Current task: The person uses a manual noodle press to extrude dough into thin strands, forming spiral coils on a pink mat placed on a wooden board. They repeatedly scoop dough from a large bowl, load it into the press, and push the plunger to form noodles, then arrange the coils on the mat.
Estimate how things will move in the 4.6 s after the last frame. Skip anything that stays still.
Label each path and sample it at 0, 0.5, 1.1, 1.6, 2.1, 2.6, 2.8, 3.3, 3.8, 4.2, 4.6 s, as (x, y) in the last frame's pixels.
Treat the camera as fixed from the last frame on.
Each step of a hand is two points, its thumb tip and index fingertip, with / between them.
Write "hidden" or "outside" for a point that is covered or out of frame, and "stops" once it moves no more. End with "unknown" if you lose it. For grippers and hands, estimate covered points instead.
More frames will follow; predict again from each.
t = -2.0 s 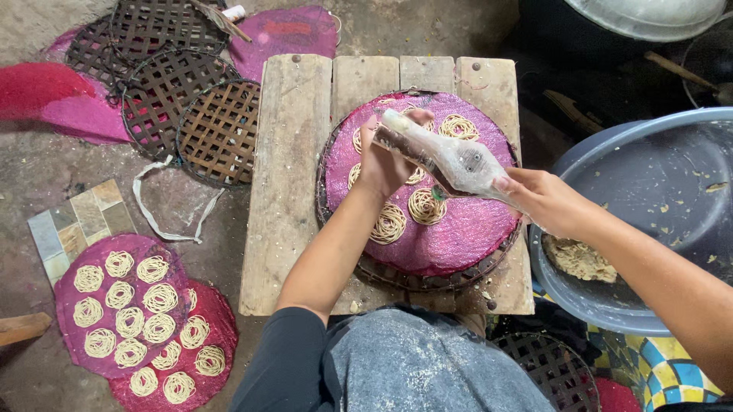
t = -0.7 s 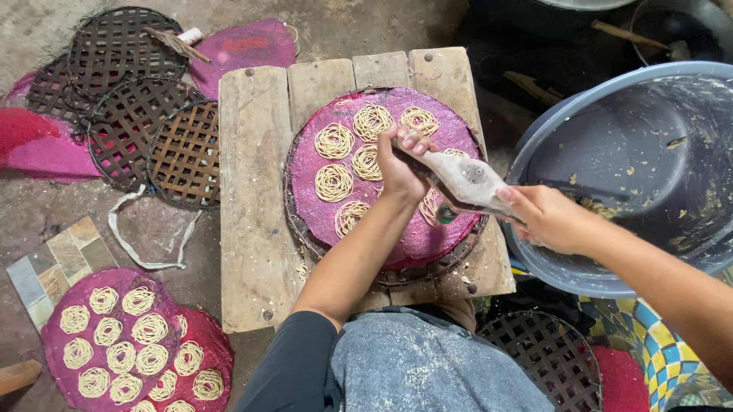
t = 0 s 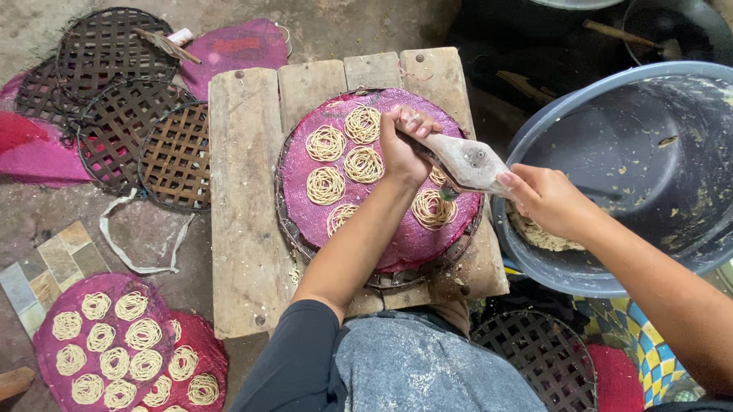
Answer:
wooden noodle press: (467, 164) (475, 169) (496, 166) (529, 234) (521, 212) (403, 275) (403, 301) (478, 254) (551, 184) (545, 161) (546, 158)
long thin dough spatula: hidden (586, 216) (586, 216) (586, 216) (586, 216) (586, 216) (586, 216) (586, 216) (562, 231) (547, 241) (537, 247)
left hand: (400, 105)/(404, 120) (411, 147)/(431, 159) (400, 210)/(408, 172) (315, 261)/(284, 238) (297, 148)/(295, 122) (411, 262)/(417, 243) (384, 306)/(415, 277) (453, 231)/(461, 226) (529, 206)/(538, 200) (543, 188)/(557, 165) (555, 173)/(560, 160)
right hand: (502, 173)/(505, 192) (511, 183)/(508, 201) (534, 205)/(498, 195) (522, 260)/(502, 233) (517, 246)/(501, 215) (436, 298)/(437, 248) (440, 294)/(430, 247) (571, 321)/(573, 307) (656, 185)/(682, 162) (559, 242)/(563, 243) (547, 283)/(544, 253)

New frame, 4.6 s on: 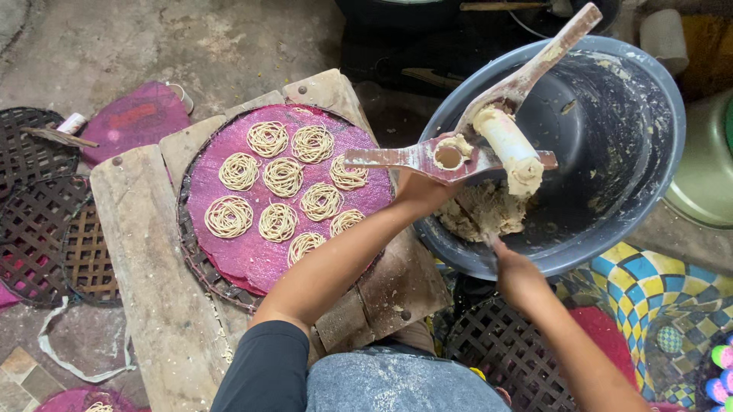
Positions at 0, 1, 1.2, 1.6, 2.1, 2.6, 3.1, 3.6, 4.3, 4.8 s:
wooden noodle press: (458, 152) (395, 147) (372, 177) (421, 138) (399, 148) (447, 160) (428, 154) (339, 191) (254, 222) (246, 231)
long thin dough spatula: (486, 233) (534, 219) (485, 211) (559, 199) (504, 251) stops
lump of dough: hidden (488, 178) (434, 193) (511, 172) (506, 180) (501, 188) (492, 191) (338, 200) (254, 234) (249, 238)
left hand: (471, 165)/(472, 150) (406, 163)/(388, 116) (382, 192)/(366, 149) (427, 155)/(407, 107) (419, 154)/(393, 109) (451, 168)/(441, 117) (427, 168)/(402, 117) (357, 200)/(315, 156) (275, 235)/(227, 199) (264, 238)/(223, 212)
right hand: (506, 265)/(496, 236) (558, 239)/(533, 219) (524, 221)/(503, 204) (579, 216)/(569, 196) (413, 234)/(415, 218) (509, 194)/(502, 171) (507, 200)/(494, 179) (384, 210)/(356, 184) (293, 241)/(256, 237) (256, 262)/(243, 256)

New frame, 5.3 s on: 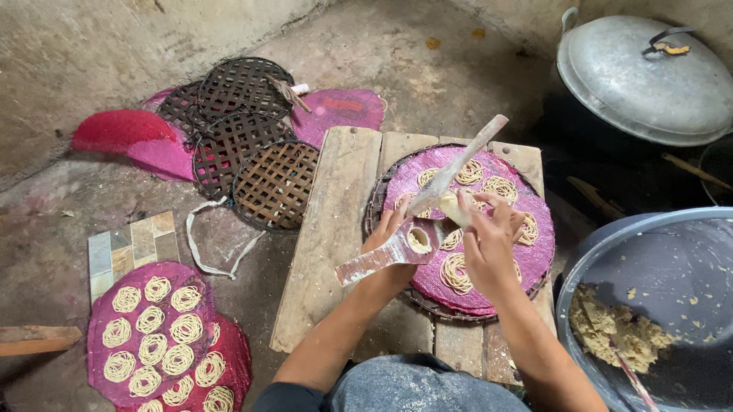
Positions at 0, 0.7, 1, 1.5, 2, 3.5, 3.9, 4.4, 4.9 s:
wooden noodle press: (420, 231) (407, 219) (404, 226) (407, 228) (380, 209) (420, 249) (465, 235) (438, 224) (435, 220)
lump of dough: (419, 240) (407, 225) (402, 230) (391, 224) (378, 216) hidden hidden hidden hidden
left hand: (421, 241)/(415, 206) (414, 228)/(396, 192) (419, 239)/(416, 227) (397, 261)/(407, 247) (398, 223)/(385, 199) (439, 276)/(451, 265) (397, 226)/(435, 186) (350, 166)/(371, 182) (347, 165)/(370, 179)
right hand: (470, 226)/(459, 203) (449, 242)/(425, 218) (462, 244)/(425, 230) (457, 227)/(439, 201) (464, 243)/(453, 220) (440, 270)/(433, 223) (527, 250)/(501, 281) (470, 238)/(473, 259) (466, 231)/(471, 254)

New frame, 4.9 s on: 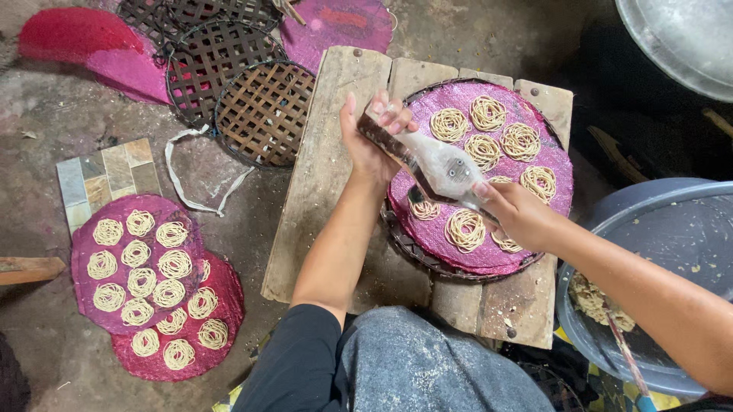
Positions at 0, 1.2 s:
wooden noodle press: (444, 169) (493, 159)
left hand: (349, 97)/(375, 117) (383, 203)/(390, 180)
right hand: (478, 185)/(478, 208) (530, 190)/(496, 197)

